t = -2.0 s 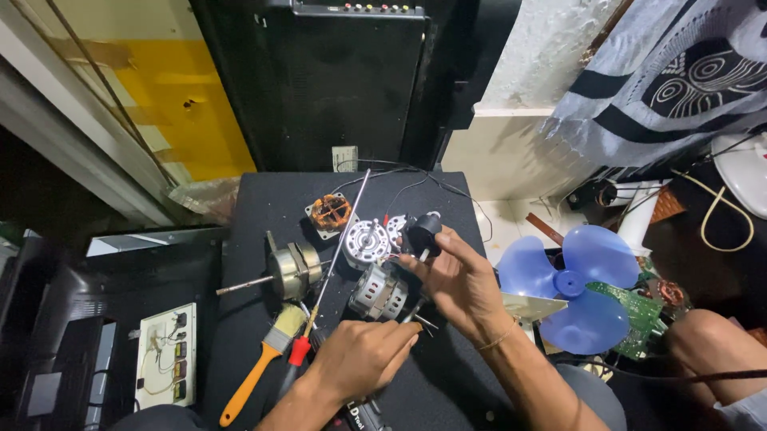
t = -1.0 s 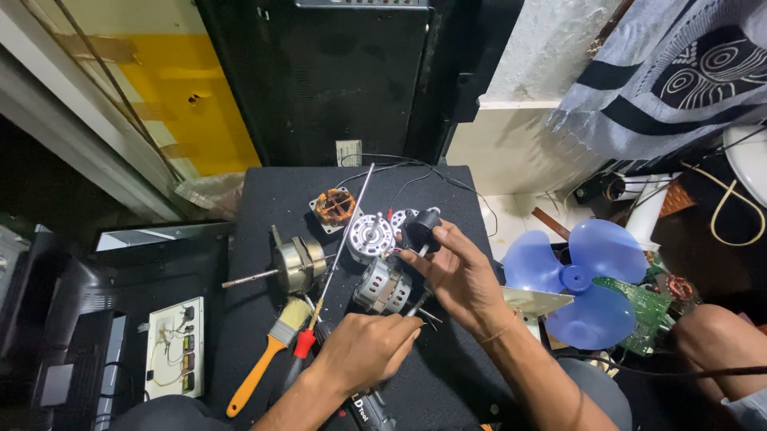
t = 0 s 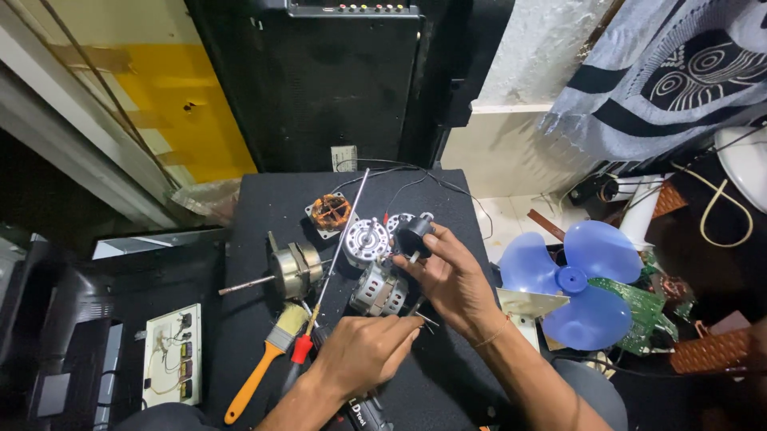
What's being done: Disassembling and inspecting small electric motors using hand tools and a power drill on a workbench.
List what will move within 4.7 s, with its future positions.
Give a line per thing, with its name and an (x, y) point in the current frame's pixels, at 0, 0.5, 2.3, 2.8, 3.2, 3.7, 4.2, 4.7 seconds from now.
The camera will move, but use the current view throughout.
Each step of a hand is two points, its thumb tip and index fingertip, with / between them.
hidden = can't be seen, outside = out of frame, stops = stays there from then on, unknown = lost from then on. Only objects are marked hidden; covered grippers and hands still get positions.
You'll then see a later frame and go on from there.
black plastic fan gearbox with white knob: (415, 236) (404, 245) (428, 257) (449, 237) (485, 238) (460, 254) (452, 256) (468, 216)
left hand: (413, 331)/(420, 322) (423, 336)/(430, 303) unknown
right hand: (424, 239)/(419, 228) (414, 249)/(408, 236) (451, 248)/(424, 238) (470, 235)/(448, 220) (517, 243)/(491, 228) (484, 260)/(477, 249) (467, 263)/(459, 241) (492, 207)/(480, 206)

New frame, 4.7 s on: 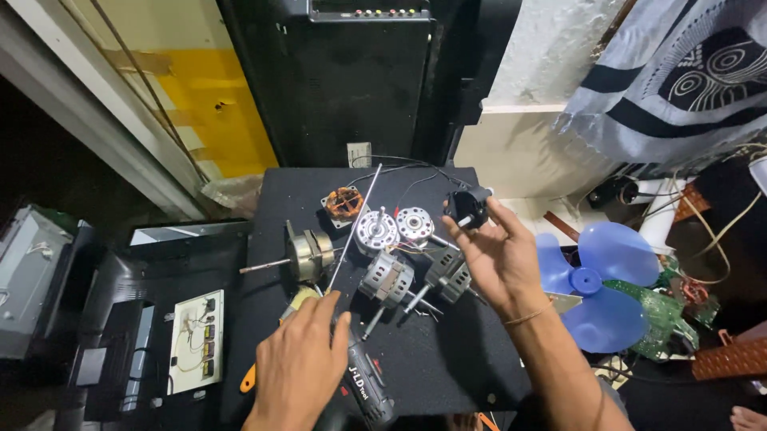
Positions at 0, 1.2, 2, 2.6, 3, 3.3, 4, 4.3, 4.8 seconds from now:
black plastic fan gearbox with white knob: (466, 207) (382, 240) (476, 188) (449, 185) (447, 179) (448, 179) (450, 181) (458, 171) (420, 209)
left hand: (347, 320)/(335, 294) (403, 307)/(404, 273) (352, 288)/(354, 271) (346, 292)/(340, 279) (348, 295)/(343, 280) (350, 295)/(346, 282) (356, 295)/(351, 281) (359, 298)/(353, 284) (389, 276)/(401, 271)
right hand: (488, 198)/(477, 198) (393, 241)/(386, 234) (473, 195)/(483, 185) (447, 202)/(452, 178) (448, 199)/(455, 167) (447, 203)/(459, 166) (457, 202)/(461, 169) (456, 194)/(471, 164) (413, 239)/(435, 217)

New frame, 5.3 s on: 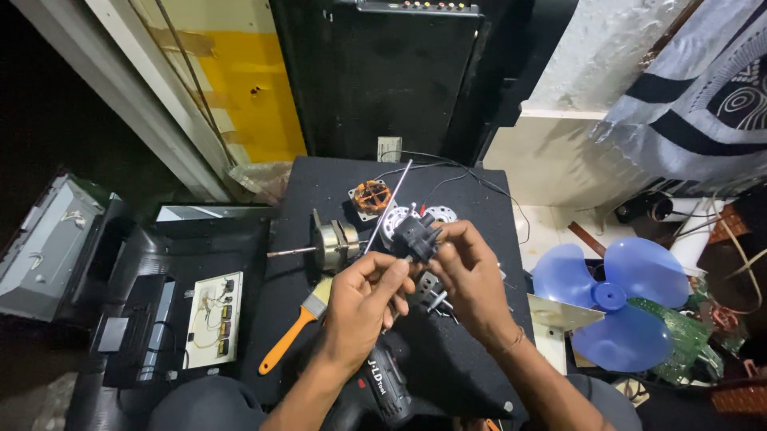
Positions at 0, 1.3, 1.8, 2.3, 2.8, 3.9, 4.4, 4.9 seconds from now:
black plastic fan gearbox with white knob: (415, 238) (416, 243) (428, 237) (426, 242) (427, 251) (519, 210) (530, 197) (520, 190)
long screwdriver with red and black handle: (361, 257) (361, 257) (361, 257) (361, 257) (361, 257) (357, 272) (355, 269) (404, 304)
left hand: (404, 266)/(408, 275) (412, 270)/(410, 284) (411, 272)/(411, 277) (406, 270)/(401, 252) (407, 275)/(406, 263) (334, 332)/(319, 327) (317, 353)/(309, 354) (346, 391)/(359, 384)
right hand: (440, 244)/(437, 244) (440, 240)/(436, 239) (449, 239)/(447, 238) (447, 240)/(434, 228) (436, 241)/(425, 242) (539, 190)/(530, 194) (549, 176)/(548, 181) (534, 173)/(531, 176)

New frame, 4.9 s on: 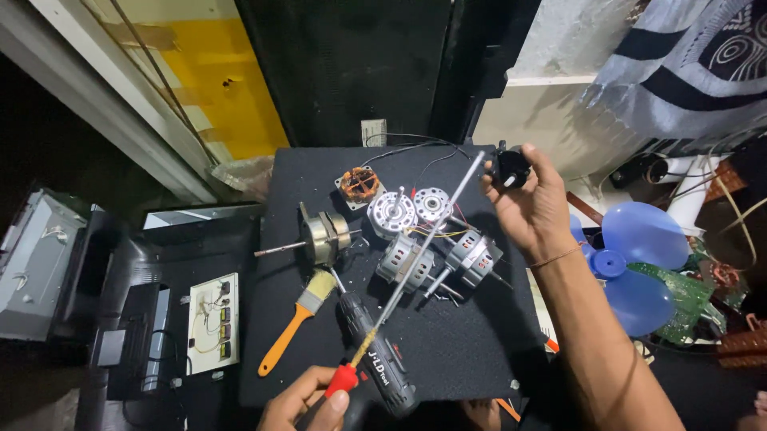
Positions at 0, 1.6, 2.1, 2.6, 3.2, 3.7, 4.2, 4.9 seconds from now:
black plastic fan gearbox with white knob: (509, 166) (509, 181) (508, 173) (524, 171) (535, 180) (539, 182) (534, 169) (544, 182)
long screwdriver with red and black handle: (397, 297) (410, 292) (409, 284) (417, 287) (427, 290) (425, 292) (412, 294) (412, 292)
left hand: (345, 389)/(359, 381) (349, 392)/(366, 382) (342, 383)/(352, 364) unknown
right hand: (523, 148)/(520, 151) (510, 162)/(512, 160) (516, 152)/(509, 157) (560, 145)/(529, 150) (533, 160)/(537, 157) (537, 163)/(544, 159) (549, 156)/(545, 152) (546, 162)/(551, 163)

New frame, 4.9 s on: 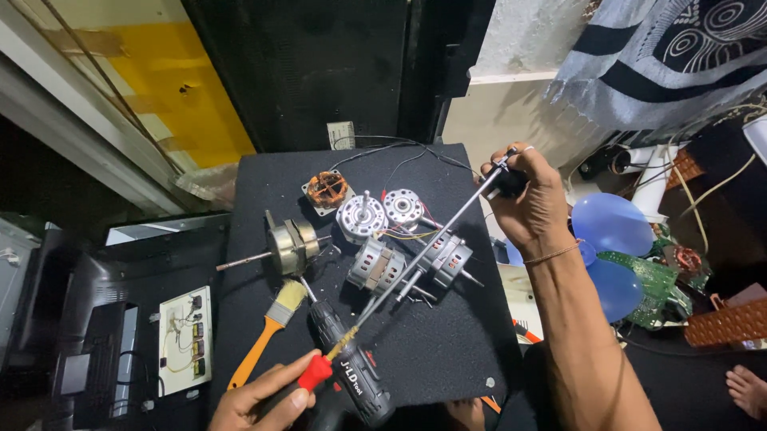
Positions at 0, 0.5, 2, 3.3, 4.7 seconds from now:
black plastic fan gearbox with white knob: (508, 178) (490, 186) (484, 189) (474, 191) (475, 191)
long screwdriver with red and black handle: (386, 296) (375, 292) (379, 303) (368, 320) (346, 311)
left hand: (305, 391)/(314, 352) (302, 385)/(299, 350) (304, 398)/(315, 381) (307, 410)/(313, 406) (296, 379)/(279, 356)
right hand: (509, 158)/(514, 159) (490, 164)/(495, 165) (478, 171)/(490, 176) (467, 183)/(473, 177) (470, 174)/(479, 175)

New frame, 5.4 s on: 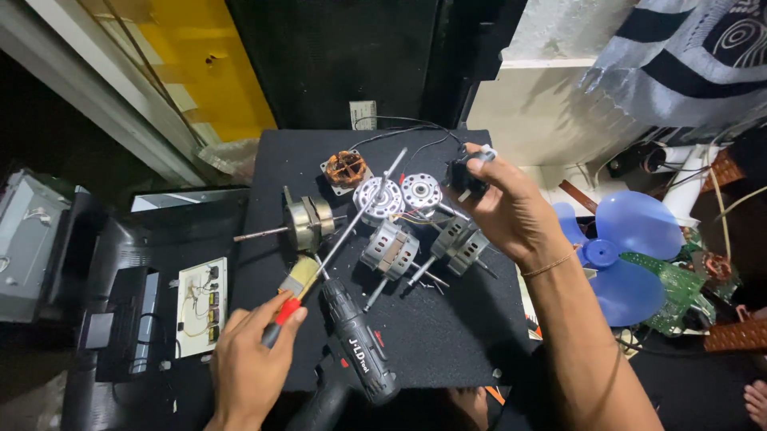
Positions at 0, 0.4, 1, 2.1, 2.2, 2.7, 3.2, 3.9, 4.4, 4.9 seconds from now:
black plastic fan gearbox with white knob: (466, 174) (459, 178) (461, 186) (391, 237) (388, 232) (390, 243) (393, 247) (438, 199) (506, 172) (532, 159)
long screwdriver with red and black handle: (330, 256) (340, 247) (346, 236) (333, 236) (333, 236) (333, 236) (333, 236) (333, 236) (347, 234) (351, 192)
left hand: (300, 317)/(290, 291) (319, 298)/(312, 271) (332, 281)/(318, 268) (377, 266)/(373, 248) (378, 262)/(371, 248) (373, 256)/(369, 249) (368, 256)/(369, 243) (328, 268)/(316, 248) (323, 271)/(317, 279) (331, 308)/(344, 277)
right hand: (470, 166)/(467, 151) (470, 164)/(454, 149) (475, 157)/(444, 159) (397, 225)/(374, 212) (396, 233)/(370, 210) (398, 261)/(374, 229) (393, 274)/(381, 251) (445, 169)/(434, 179) (518, 135)/(505, 150) (549, 127)/(532, 143)

